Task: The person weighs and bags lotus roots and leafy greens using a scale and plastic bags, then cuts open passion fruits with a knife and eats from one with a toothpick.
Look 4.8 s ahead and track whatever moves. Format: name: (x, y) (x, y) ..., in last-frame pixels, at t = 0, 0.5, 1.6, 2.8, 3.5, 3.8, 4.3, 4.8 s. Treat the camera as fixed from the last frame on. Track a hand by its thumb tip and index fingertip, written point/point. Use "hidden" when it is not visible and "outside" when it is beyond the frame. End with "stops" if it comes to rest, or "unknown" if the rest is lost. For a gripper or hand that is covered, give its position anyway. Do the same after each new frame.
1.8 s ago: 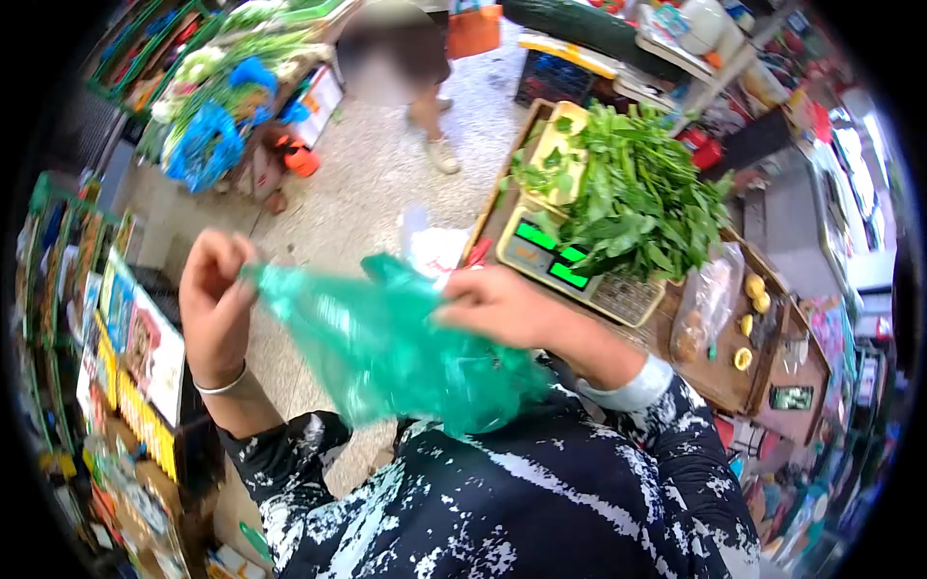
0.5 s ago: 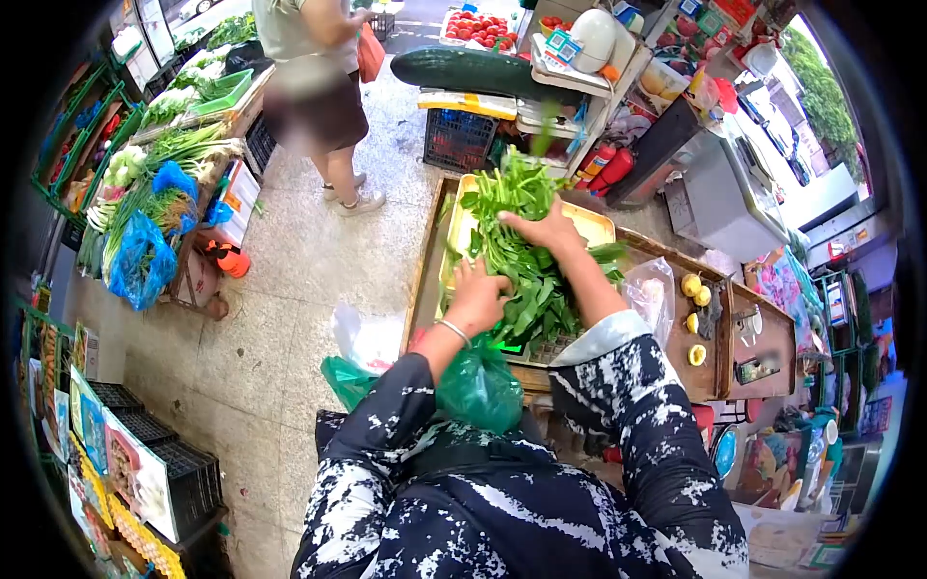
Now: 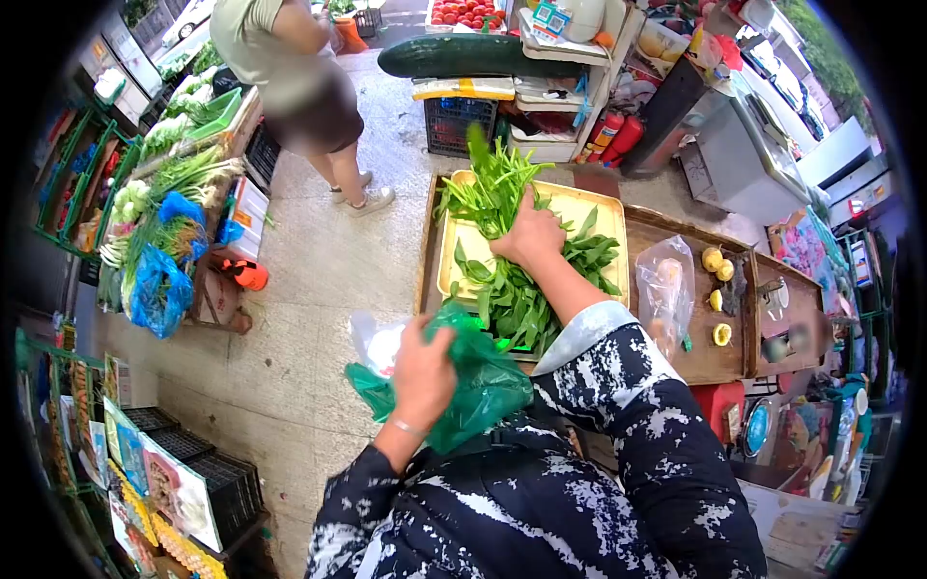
green plastic bag: (475, 379) (402, 397) (397, 99) (579, 235) (576, 247) (578, 240) (532, 230) (539, 207)
bunch of leafy greens: (524, 246) (596, 209) (522, 211) (608, 234) (594, 238) (589, 227) (557, 203) (568, 195)
clear bag of lotus root: (665, 294) (665, 294) (665, 294) (665, 294) (691, 297) (579, 210) (592, 243) (582, 252)
left hand: (438, 353)/(447, 332) (358, 337)/(370, 336) (480, 428)/(489, 400) (501, 291)/(504, 241) (526, 314)/(530, 276) (529, 262)/(531, 217) (445, 155)/(457, 130) (506, 103)/(518, 97)
right hand: (500, 246)/(534, 187) (588, 188)/(606, 165) (587, 217)/(533, 173) (632, 242)/(627, 225) (704, 293)/(685, 271) (552, 198)/(538, 193) (614, 239)/(635, 234) (598, 249)/(606, 255)

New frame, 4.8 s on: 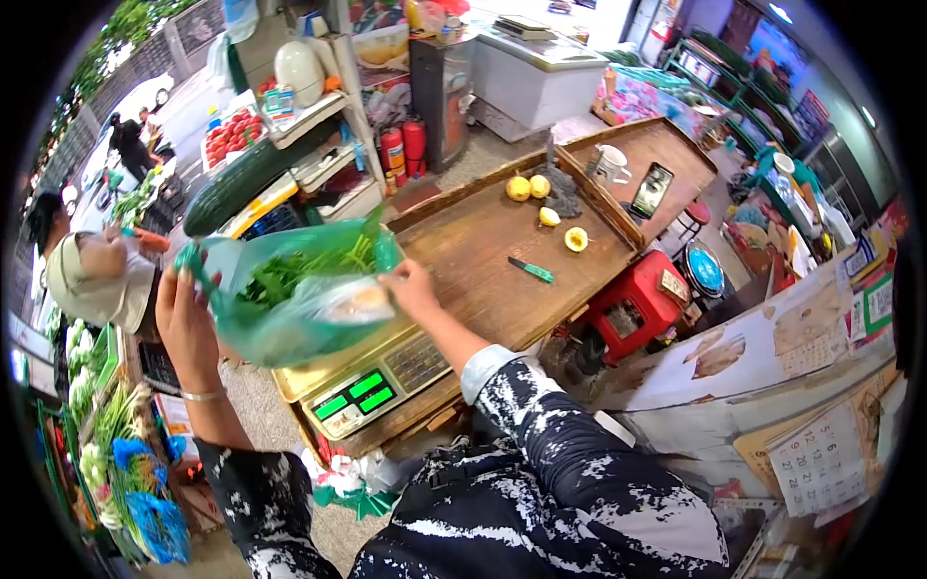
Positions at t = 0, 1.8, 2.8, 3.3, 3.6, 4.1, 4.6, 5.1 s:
green plastic bag: (297, 294) (309, 278) stops
bunch of leafy greens: (304, 269) (331, 279) stops
clear bag of lotus root: (345, 301) (374, 335) stops
cut-open yellow passion fruit: (575, 239) (575, 239) (575, 239) (569, 242) (537, 252) (502, 245) (510, 249) (511, 254)
wooden toothpick: hidden (588, 236) (588, 236) (558, 233) (537, 230) (499, 227) (508, 237) (502, 223)

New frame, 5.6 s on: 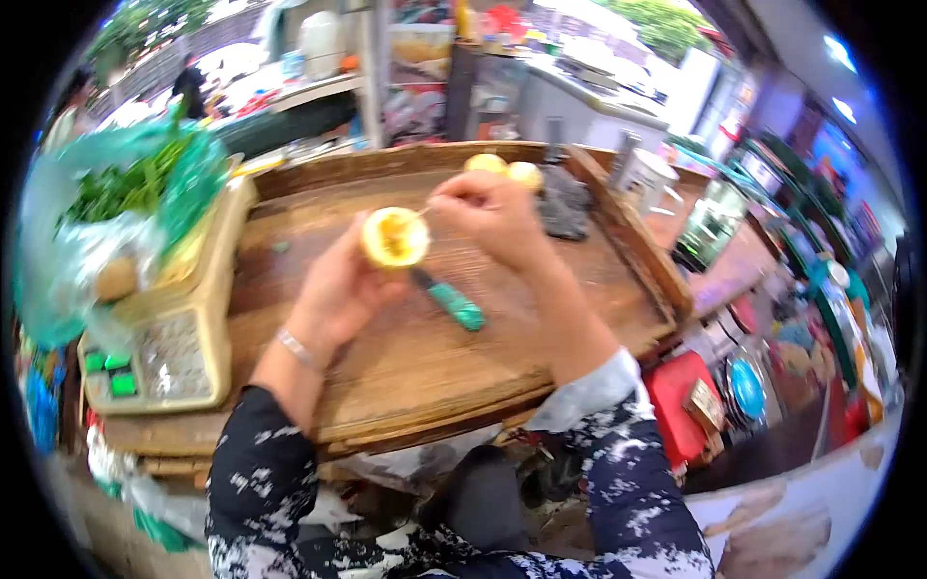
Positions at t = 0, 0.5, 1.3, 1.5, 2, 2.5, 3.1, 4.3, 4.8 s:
cut-open yellow passion fruit: (395, 237) (390, 241) (376, 230) (380, 228) (373, 224) (382, 233) (391, 244) stops
wooden toothpick: (423, 211) (403, 225) (412, 224) (390, 241) (404, 237) (419, 223) (429, 217) (420, 227) (419, 235)
left hand: (359, 215)/(396, 225) (364, 215)/(399, 230) (346, 215)/(384, 215) (346, 213)/(383, 209) (341, 212)/(375, 208) (350, 212)/(384, 217) (362, 216)/(392, 230) stops
right hand: (435, 205)/(434, 199) (431, 216)/(435, 208) (414, 235)/(421, 232) (400, 250)/(408, 250) (410, 243)/(420, 245) (423, 227)/(428, 221) (432, 218)/(440, 212) (420, 229)/(430, 227) (419, 242)/(429, 239)

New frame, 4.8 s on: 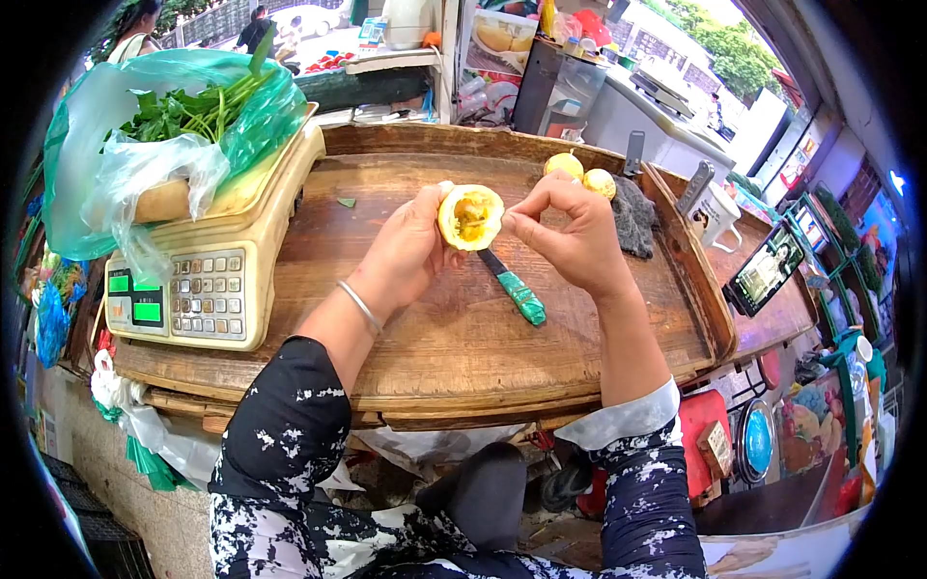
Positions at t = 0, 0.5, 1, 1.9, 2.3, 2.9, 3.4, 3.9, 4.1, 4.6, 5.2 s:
cut-open yellow passion fruit: (471, 217) (470, 217) (495, 215) hidden hidden hidden hidden hidden outside outside (495, 490)
wooden toothpick: (494, 219) (483, 220) (563, 235) hidden hidden hidden hidden hidden hidden hidden (555, 511)
left hand: (443, 183)/(478, 200) (442, 182)/(476, 199) (464, 179)/(500, 200) unknown
right hand: (507, 225)/(518, 224) (505, 220)/(517, 221) (581, 246)/(588, 237) unknown

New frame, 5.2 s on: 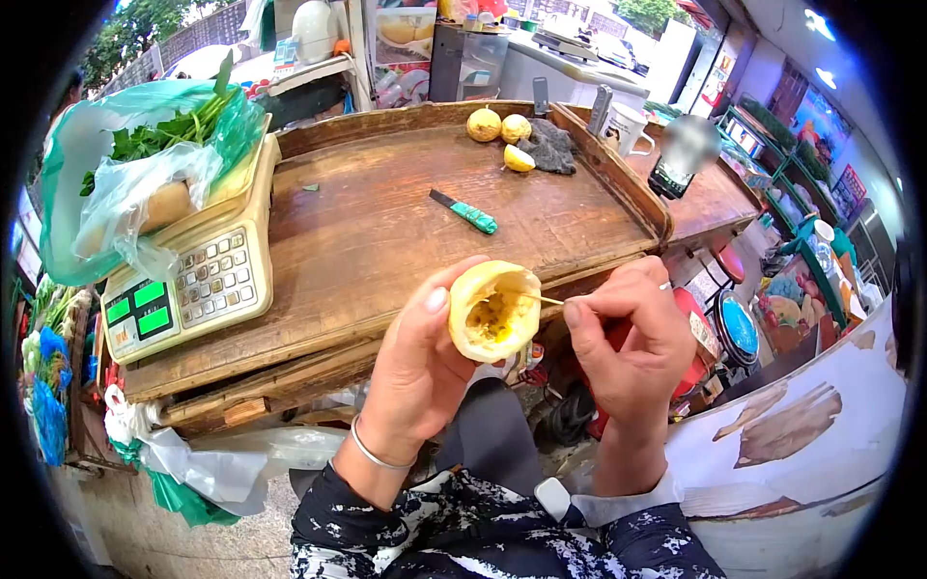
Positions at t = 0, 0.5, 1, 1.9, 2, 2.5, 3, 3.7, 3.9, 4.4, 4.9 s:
cut-open yellow passion fruit: (494, 310) (467, 310) (465, 309) (468, 303) (458, 300) (528, 494) (555, 546) (577, 541) (546, 484) (456, 317) (440, 307)
wooden toothpick: (543, 298) (507, 334) (501, 311) (491, 353) (507, 342) (607, 536) (622, 545) (643, 555) (648, 558) (497, 324) (474, 342)
left hand: (431, 281)/(480, 258) (412, 286)/(453, 254) (408, 287)/(451, 254) (399, 290)/(443, 250) (388, 288)/(435, 249) (412, 527)/(465, 407) outside/(535, 500) (585, 562)/(553, 489) (385, 455)/(509, 388) (387, 296)/(438, 261) (382, 301)/(413, 255)
right hand: (573, 312)/(587, 314) (538, 325)/(549, 326) (534, 319)/(546, 325) (526, 355)/(545, 360) (533, 358)/(551, 363) (624, 521)/(648, 516) outside outside (649, 550)/(685, 534) (526, 339)/(541, 343) (480, 361)/(497, 365)

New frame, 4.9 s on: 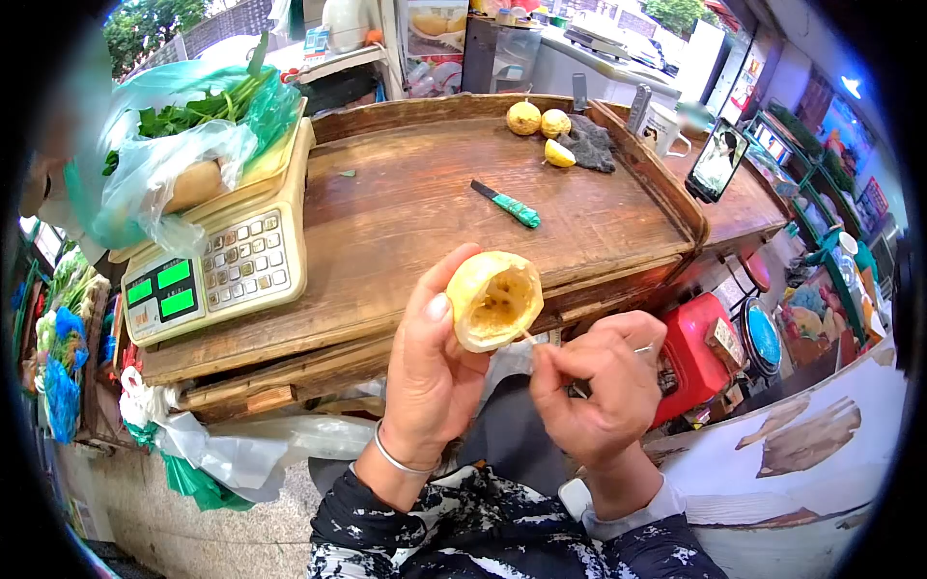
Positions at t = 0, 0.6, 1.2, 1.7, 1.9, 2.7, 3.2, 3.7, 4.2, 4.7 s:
cut-open yellow passion fruit: (494, 300) (498, 298) (501, 300) (576, 491) (595, 537) (528, 395) (513, 347) (540, 448) (559, 524) (512, 346)
wooden toothpick: (529, 337) (543, 322) (555, 324) (652, 500) (665, 500) (714, 495) (546, 351) (606, 474) (567, 407) (534, 352)
left hand: (436, 290)/(464, 244) (439, 284)/(469, 248) (433, 284)/(471, 248) (463, 525)/(520, 404) outside/(556, 486) (423, 363)/(526, 318) (439, 323)/(489, 281) (453, 490)/(504, 354) outside/(499, 476) (442, 332)/(484, 305)
right hand: (532, 357)/(552, 362) (557, 326)/(575, 335) (576, 338)/(589, 340) (665, 484)/(695, 500) (672, 549)/(688, 549) (701, 507)/(734, 483) (580, 368)/(604, 369) (604, 470)/(634, 465) (656, 563)/(684, 542) (565, 352)/(580, 356)

